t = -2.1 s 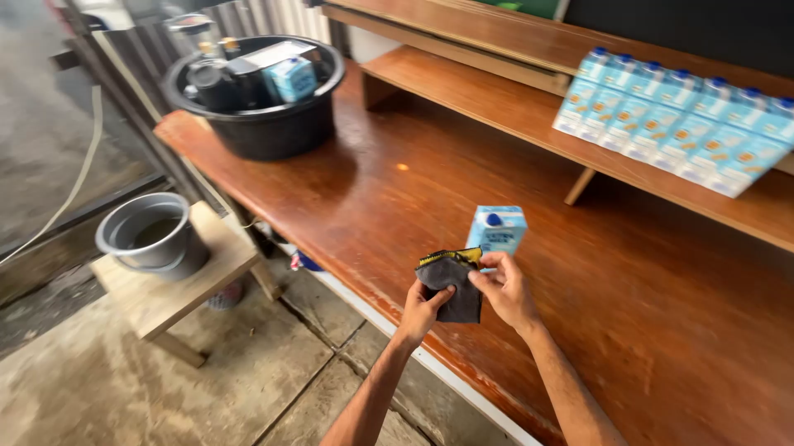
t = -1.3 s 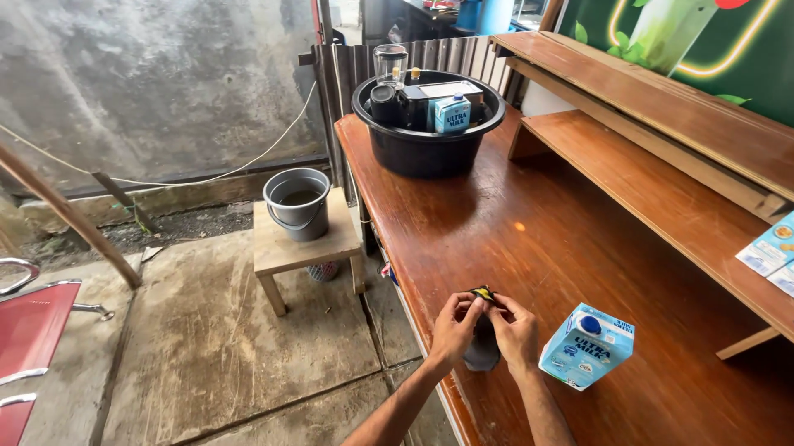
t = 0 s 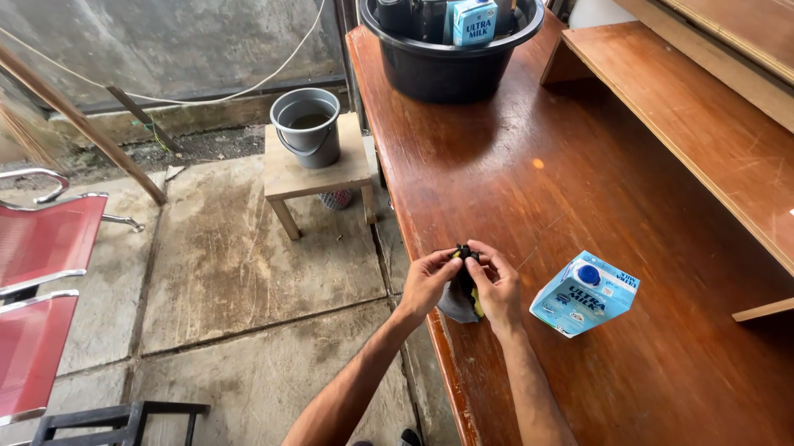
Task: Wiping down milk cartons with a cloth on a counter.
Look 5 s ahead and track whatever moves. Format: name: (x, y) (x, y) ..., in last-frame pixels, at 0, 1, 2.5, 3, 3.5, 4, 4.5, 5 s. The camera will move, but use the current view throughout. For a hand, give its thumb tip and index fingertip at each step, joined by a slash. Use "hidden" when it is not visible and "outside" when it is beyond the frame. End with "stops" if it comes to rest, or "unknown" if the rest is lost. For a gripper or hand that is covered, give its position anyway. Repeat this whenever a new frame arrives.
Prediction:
dark grey and yellow cloth: (462, 291) (447, 294) (409, 193) (353, 205) (270, 233) (180, 316) (142, 348) (195, 324)
left hand: (464, 259)/(465, 248) (453, 252)/(449, 228) (381, 180)/(364, 175) (316, 205)/(313, 200) (217, 274)/(213, 272) (162, 386)/(139, 375) (101, 396)/(108, 411) (167, 363)/(148, 364)
right hand: (469, 256)/(471, 238) (457, 250)/(454, 239) (451, 88)/(447, 83) (360, 116)/(360, 107) (273, 144)/(273, 126) (151, 205)/(153, 187) (110, 239)/(107, 229) (184, 216)/(180, 206)

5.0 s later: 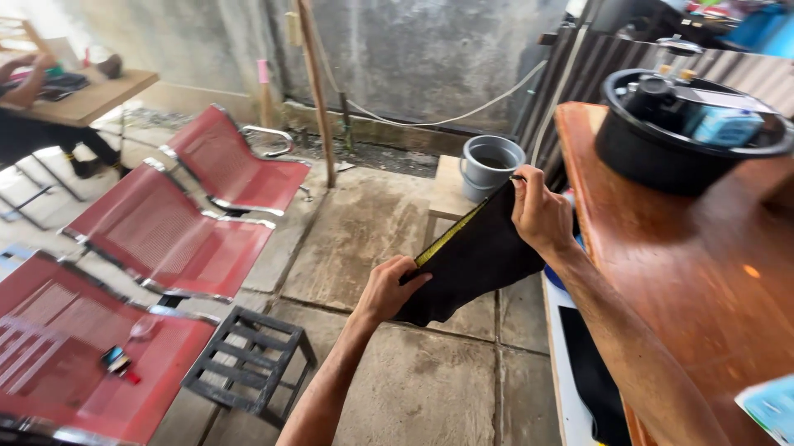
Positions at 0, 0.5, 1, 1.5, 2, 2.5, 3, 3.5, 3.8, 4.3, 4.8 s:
dark grey and yellow cloth: (474, 258) (532, 263) (569, 260) (600, 277) (670, 288) (689, 321) (671, 298) (666, 306) (661, 310) (661, 304) (665, 311)
left hand: (429, 278)/(415, 273) (479, 279)/(458, 283) (485, 290)/(466, 293) (500, 311)/(477, 306) (550, 305)/(528, 302) (588, 295)/(576, 291) (614, 263)/(609, 256) (625, 267)/(628, 254) (617, 273)/(615, 265) (622, 258)/(622, 252) (621, 260)/(621, 257)
right hand: (519, 182)/(518, 174) (603, 183)/(605, 178) (645, 194)/(647, 189) (699, 205)/(701, 199) (792, 207)/outside outside (774, 293)/(775, 293) (743, 300)/(752, 291) (720, 301)/(724, 294) (737, 302)/(739, 301) (739, 308)/(743, 308)

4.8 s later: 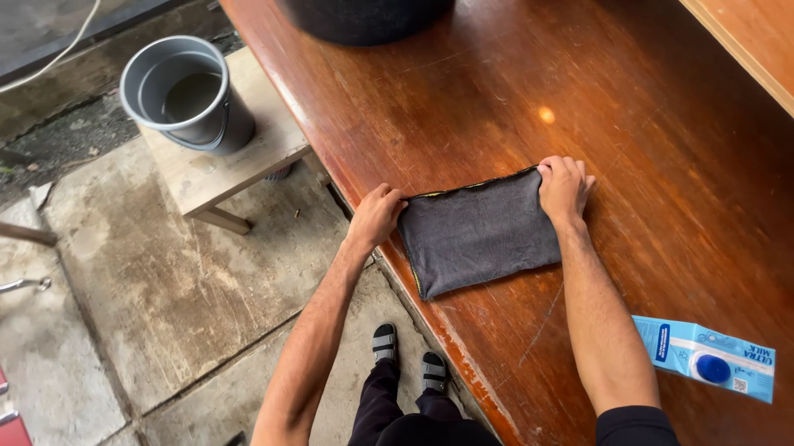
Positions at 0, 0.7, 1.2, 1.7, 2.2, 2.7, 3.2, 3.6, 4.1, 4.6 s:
dark grey and yellow cloth: (479, 233) (474, 228) (472, 223) (474, 223) (474, 213) (485, 210) (465, 213) (490, 209) (502, 211) (497, 216)
left hand: (406, 205)/(403, 199) (405, 189)/(401, 182) (403, 179)/(399, 176) (404, 177)/(397, 175) (404, 162)/(398, 159) (412, 177)/(398, 169) (393, 180)/(393, 173) (444, 155)/(442, 148) (514, 150)/(517, 145) (517, 164)/(525, 153)
right hand: (540, 168)/(544, 166) (542, 171)/(547, 165) (555, 170)/(562, 170) (552, 175)/(558, 172) (558, 175)/(562, 173) (411, 225)/(420, 210) (404, 268)/(400, 258) (448, 256)/(455, 251) (541, 235)/(540, 230) (524, 226)/(530, 215)

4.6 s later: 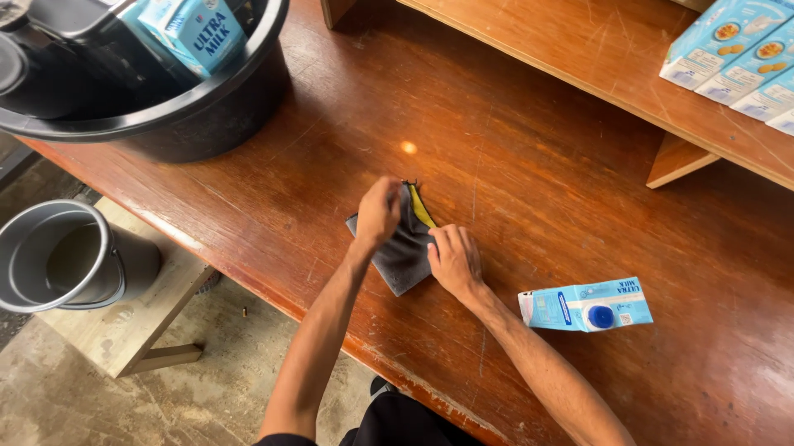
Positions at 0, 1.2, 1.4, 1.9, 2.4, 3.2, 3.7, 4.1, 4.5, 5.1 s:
dark grey and yellow cloth: (403, 248) (415, 243) (415, 241) (399, 248) (365, 269) (318, 286) (226, 283) (183, 275) (155, 282) (74, 368)
left hand: (399, 195)/(400, 185) (414, 187)/(401, 185) (418, 185)/(405, 185) (366, 201)/(366, 198) (314, 229)/(314, 227) (276, 232)/(278, 227) (195, 259)/(183, 247) (99, 293)/(94, 276) (32, 290)/(25, 273) outside
right hand: (430, 246)/(430, 234) (418, 181)/(418, 182) (412, 180)/(412, 181) (367, 199)/(359, 188) (325, 228)/(323, 222) (264, 237)/(252, 227) (188, 210)/(183, 204) (192, 167)/(191, 160) (165, 170)/(159, 166) (20, 265)/outside

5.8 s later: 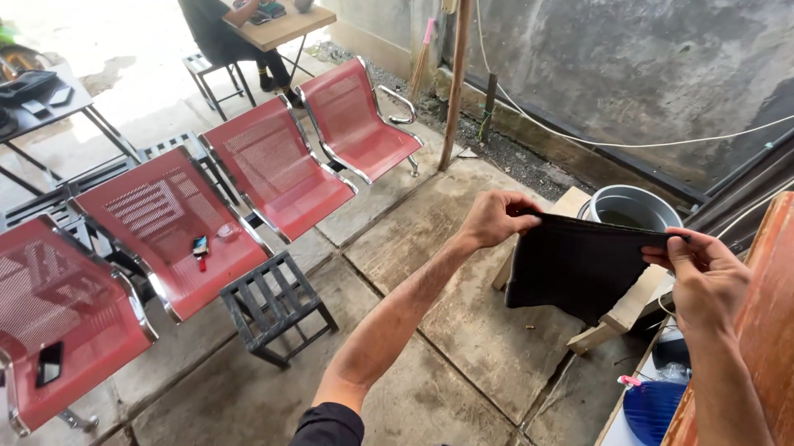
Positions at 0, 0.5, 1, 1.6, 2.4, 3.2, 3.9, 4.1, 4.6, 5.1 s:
dark grey and yellow cloth: (578, 264) (560, 278) (563, 275) (583, 275) (775, 378) outside outside outside outside outside
left hand: (538, 221)/(542, 212) (521, 228)/(519, 226) (522, 228)/(521, 221) (545, 220)/(542, 217) (763, 314)/(761, 311) outside outside (662, 443)/(664, 438) (685, 427)/(684, 422) outside
right hand: (670, 238)/(668, 233) (660, 247)/(651, 243) (648, 253)/(644, 244) (691, 238)/(677, 238) outside outside outside outside outside outside

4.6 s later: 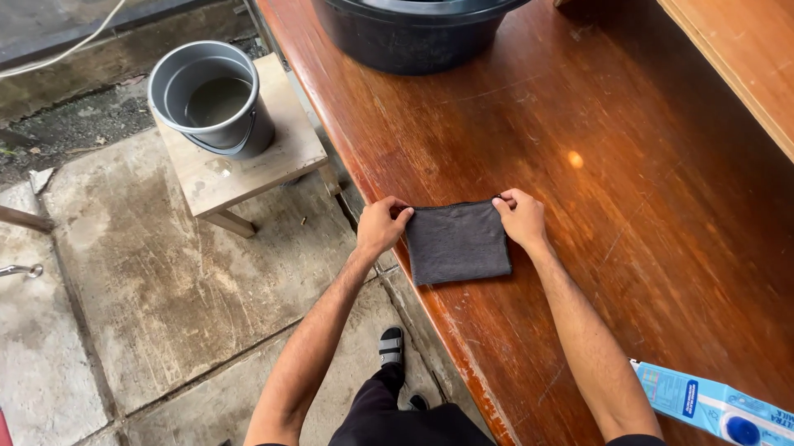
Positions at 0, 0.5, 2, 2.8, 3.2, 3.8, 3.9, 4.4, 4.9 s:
dark grey and yellow cloth: (457, 242) (456, 236) (483, 323) (537, 411) (568, 337) (528, 377) (523, 369) stops
left hand: (411, 210)/(408, 206) (456, 251)/(452, 224) (465, 336)/(428, 322) (551, 395)/(542, 375) (541, 365)/(543, 348) (503, 380)/(503, 356) (499, 360)/(497, 339) (528, 376)/(526, 340) (526, 375)/(526, 336)
right hand: (496, 201)/(501, 197) (454, 230)/(450, 214) (490, 340)/(513, 314) (567, 395)/(569, 368) (582, 365)/(584, 344) (555, 379)/(553, 356) (549, 355)/(552, 336) (524, 360)/(528, 332) (523, 361)/(529, 331)

